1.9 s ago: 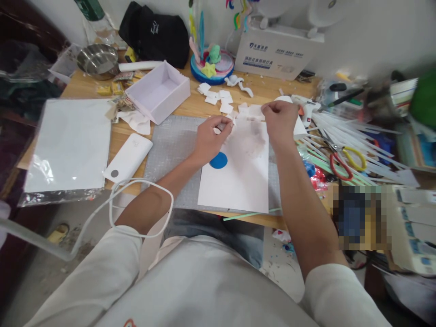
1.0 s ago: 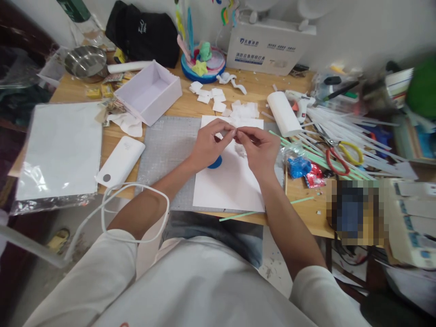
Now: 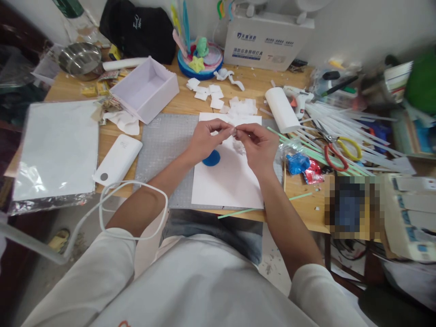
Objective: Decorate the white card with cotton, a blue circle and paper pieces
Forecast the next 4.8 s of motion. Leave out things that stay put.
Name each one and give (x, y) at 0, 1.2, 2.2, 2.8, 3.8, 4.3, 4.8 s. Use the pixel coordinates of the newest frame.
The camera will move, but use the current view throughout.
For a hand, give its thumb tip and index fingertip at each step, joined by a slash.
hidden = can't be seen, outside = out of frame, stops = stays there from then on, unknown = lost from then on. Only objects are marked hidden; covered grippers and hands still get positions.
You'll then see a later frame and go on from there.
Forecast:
right hand: (237, 132)/(235, 131) (237, 133)/(233, 131) (236, 133)/(232, 130) (237, 132)/(231, 131) (239, 130)/(237, 132) (254, 122)/(250, 127) (261, 119)/(253, 119)

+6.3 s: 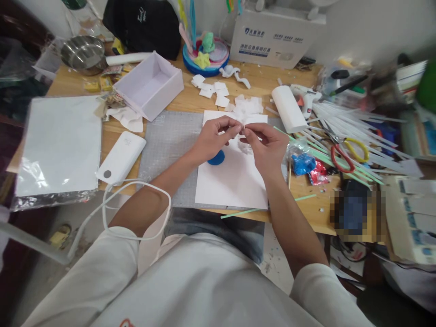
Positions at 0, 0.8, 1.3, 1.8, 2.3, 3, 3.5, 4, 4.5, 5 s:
small white tissue square: (243, 131) (243, 133) (243, 133) (245, 133) (246, 134) (245, 133) (240, 130) (236, 123) stops
thin white tissue layer: hidden hidden hidden hidden hidden hidden (246, 137) (250, 111) (260, 110) (252, 106)
left hand: (243, 128)/(243, 131) (241, 132)/(240, 134) (238, 130)/(238, 133) (246, 131)/(242, 131) (247, 134)/(245, 133) (245, 128)/(238, 133) (243, 126)/(234, 133) (239, 120)/(228, 131) stops
right hand: (243, 130)/(243, 128) (245, 132)/(242, 131) (245, 133)/(243, 132) (248, 136)/(246, 132) (250, 139)/(246, 137) (246, 135)/(244, 138) (248, 128)/(246, 133) (249, 111)/(248, 111) (262, 106)/(262, 113) (255, 108)/(256, 112)

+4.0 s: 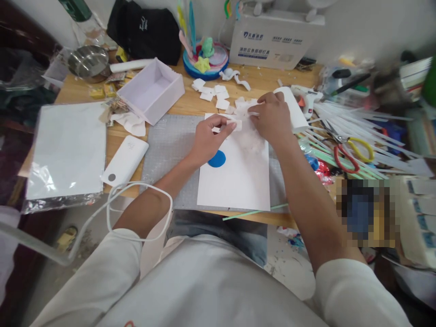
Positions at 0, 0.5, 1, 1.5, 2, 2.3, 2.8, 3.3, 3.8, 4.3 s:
small white tissue square: (236, 125) (234, 124) (236, 124) (236, 125) (233, 127) (234, 131) (238, 134) stops
thin white tissue layer: (250, 113) (259, 112) (252, 108) (253, 107) (253, 107) hidden hidden hidden hidden hidden
left hand: (239, 123)/(228, 133) (235, 122)/(227, 133) (237, 122)/(230, 131) (239, 121)/(230, 132) (238, 118)/(224, 134) (239, 120)/(226, 137) (245, 127)/(238, 134) (245, 128)/(237, 134) stops
right hand: (250, 112)/(248, 113) (262, 108)/(262, 114) (255, 110)/(256, 114) (265, 104)/(267, 94) (241, 127)/(239, 131) (236, 134)/(237, 137) (238, 135)/(240, 138) stops

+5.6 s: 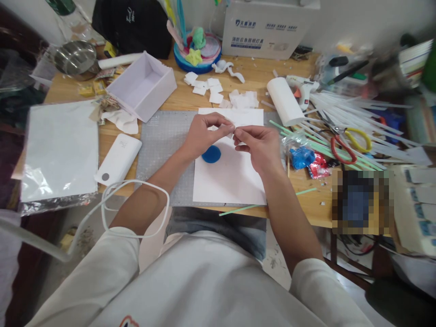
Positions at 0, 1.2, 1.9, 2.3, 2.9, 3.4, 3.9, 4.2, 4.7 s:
small white tissue square: (233, 132) (234, 132) (234, 131) (234, 131) (234, 131) (234, 129) (235, 128) (229, 123) (213, 111)
thin white tissue layer: hidden hidden hidden hidden hidden hidden hidden (241, 130) (241, 103)
left hand: (236, 127)/(233, 130) (237, 127)/(233, 131) (237, 126)/(232, 130) (236, 127)/(233, 129) (236, 127)/(232, 130) (235, 126)/(230, 121) (234, 124)/(233, 129) (228, 120)/(226, 126) (213, 108)/(213, 115)
right hand: (233, 129)/(234, 132) (233, 130)/(235, 133) (234, 130)/(235, 133) (233, 130)/(235, 132) (234, 130)/(235, 132) (236, 127)/(238, 130) (239, 127)/(240, 130) (245, 124)/(249, 127) (247, 106)/(249, 109)

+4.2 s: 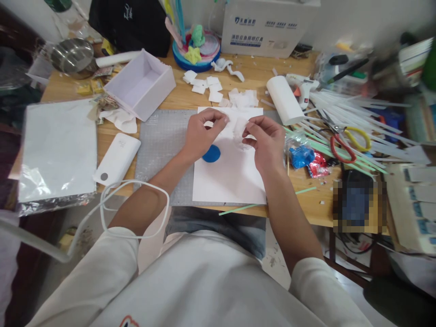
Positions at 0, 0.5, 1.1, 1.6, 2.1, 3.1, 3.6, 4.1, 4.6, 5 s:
small white tissue square: (228, 122) (213, 110) (220, 113) (219, 112) (220, 114) (231, 121) (234, 118) (235, 120) (237, 126) (234, 126)
thin white tissue layer: (240, 129) (241, 102) (235, 107) (236, 101) (242, 99) hidden hidden hidden hidden hidden
left hand: (227, 119)/(226, 125) (213, 107)/(213, 114) (220, 112)/(219, 119) (219, 112)/(222, 116) (219, 113)/(218, 105) (231, 122)/(232, 114) (227, 124)/(229, 110) (222, 117)/(226, 109) (238, 122)/(233, 127) (236, 118)/(230, 129)
right hand: (245, 123)/(248, 126) (247, 105)/(249, 108) (239, 104)/(240, 104) (236, 105)/(241, 92) (251, 94)/(253, 86) (233, 129)/(231, 125) (242, 121)/(243, 126) (245, 120)/(246, 126) (239, 122)/(241, 127) (235, 123)/(237, 130)

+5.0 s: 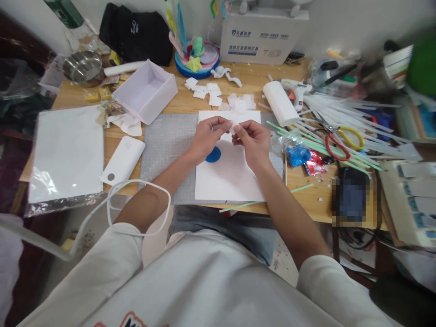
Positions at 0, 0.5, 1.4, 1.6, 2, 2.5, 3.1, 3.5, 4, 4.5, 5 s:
left hand: (235, 119)/(229, 130) (232, 119)/(229, 127) (236, 123)/(228, 130) (235, 126)/(230, 131) (233, 120)/(231, 129) (235, 121)/(232, 128) (232, 126)/(233, 128) stops

